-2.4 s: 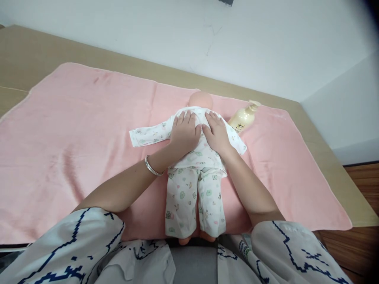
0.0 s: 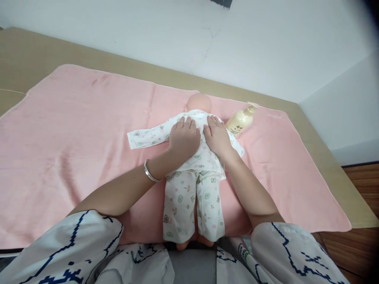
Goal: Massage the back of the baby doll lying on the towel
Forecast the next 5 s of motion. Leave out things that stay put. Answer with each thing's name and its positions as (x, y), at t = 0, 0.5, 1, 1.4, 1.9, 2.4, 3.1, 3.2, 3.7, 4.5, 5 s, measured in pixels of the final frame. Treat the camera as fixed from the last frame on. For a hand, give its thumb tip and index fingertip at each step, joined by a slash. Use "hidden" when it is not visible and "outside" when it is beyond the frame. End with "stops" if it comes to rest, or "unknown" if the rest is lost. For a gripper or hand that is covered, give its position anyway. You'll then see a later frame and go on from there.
left hand: (198, 129)/(195, 120) (195, 127)/(195, 120) (196, 135)/(199, 130) (196, 130)/(194, 127) (192, 125)/(193, 119) (197, 131)/(198, 133) (196, 127)/(195, 119) (195, 128)/(194, 119) (197, 130)/(195, 131) (194, 127)/(192, 127) (199, 132)/(199, 131)
right hand: (205, 126)/(207, 117) (204, 132)/(204, 133) (205, 127)/(207, 119) (205, 127)/(200, 123) (203, 133)/(198, 131) (205, 127)/(203, 120) (203, 127)/(203, 115) (203, 127)/(203, 115) (203, 128)/(204, 119) (203, 134)/(200, 133) (205, 126)/(202, 126)

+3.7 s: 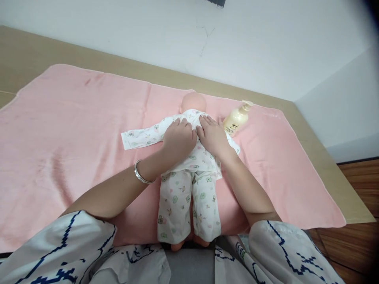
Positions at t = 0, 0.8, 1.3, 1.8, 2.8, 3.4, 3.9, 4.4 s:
left hand: (192, 129)/(191, 131) (189, 126)/(188, 126) (194, 132)/(195, 130) (193, 130)/(191, 122) (186, 124)/(189, 117) (186, 124)/(188, 117) (185, 124)/(189, 117) (219, 120)/(231, 113)
right hand: (198, 127)/(199, 118) (198, 133)/(195, 132) (200, 126)/(197, 126) (197, 127)/(200, 116) (203, 123)/(203, 114) (200, 126)/(197, 113) (197, 130)/(192, 118) (240, 110)/(247, 89)

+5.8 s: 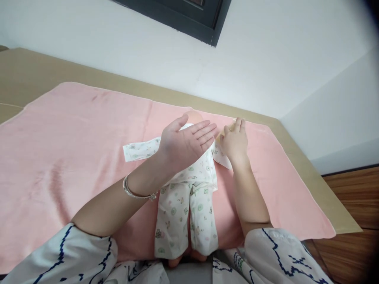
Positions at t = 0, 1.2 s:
left hand: (191, 116)/(206, 121) (237, 193)/(237, 141)
right hand: (223, 133)/(228, 123) (236, 163)/(225, 120)

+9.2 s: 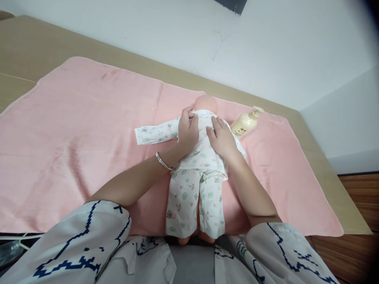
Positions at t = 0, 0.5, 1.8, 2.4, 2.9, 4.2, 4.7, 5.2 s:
left hand: (194, 115)/(195, 110) (195, 117)/(197, 112) (197, 119)/(200, 117) (200, 126)/(200, 119) (201, 127)/(199, 120) (204, 127)/(197, 126) (203, 122)/(198, 129) (202, 126)/(199, 120)
right hand: (207, 129)/(210, 117) (208, 130)/(212, 120) (204, 132)/(202, 118) (208, 128)/(212, 117) (208, 128)/(210, 117) (208, 129)/(205, 124) (208, 133)/(205, 135) (208, 127)/(209, 119)

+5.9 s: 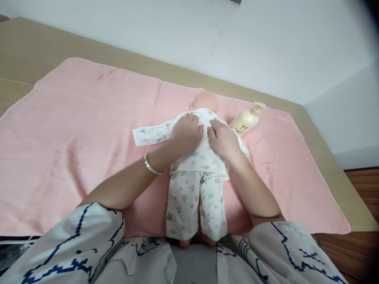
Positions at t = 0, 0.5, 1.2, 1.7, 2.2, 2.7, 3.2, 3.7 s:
left hand: (199, 125)/(197, 120) (197, 124)/(196, 116) (199, 126)/(192, 115) (201, 127)/(196, 114) (202, 126)/(197, 116) (198, 122)/(195, 122) (209, 129)/(198, 131) (206, 124)/(195, 128)
right hand: (209, 128)/(207, 124) (205, 135)/(204, 124) (205, 132)/(205, 121) (208, 130)/(208, 119) (208, 127)/(209, 114) (210, 129)/(208, 131) (211, 123)/(207, 120) (210, 125)/(205, 129)

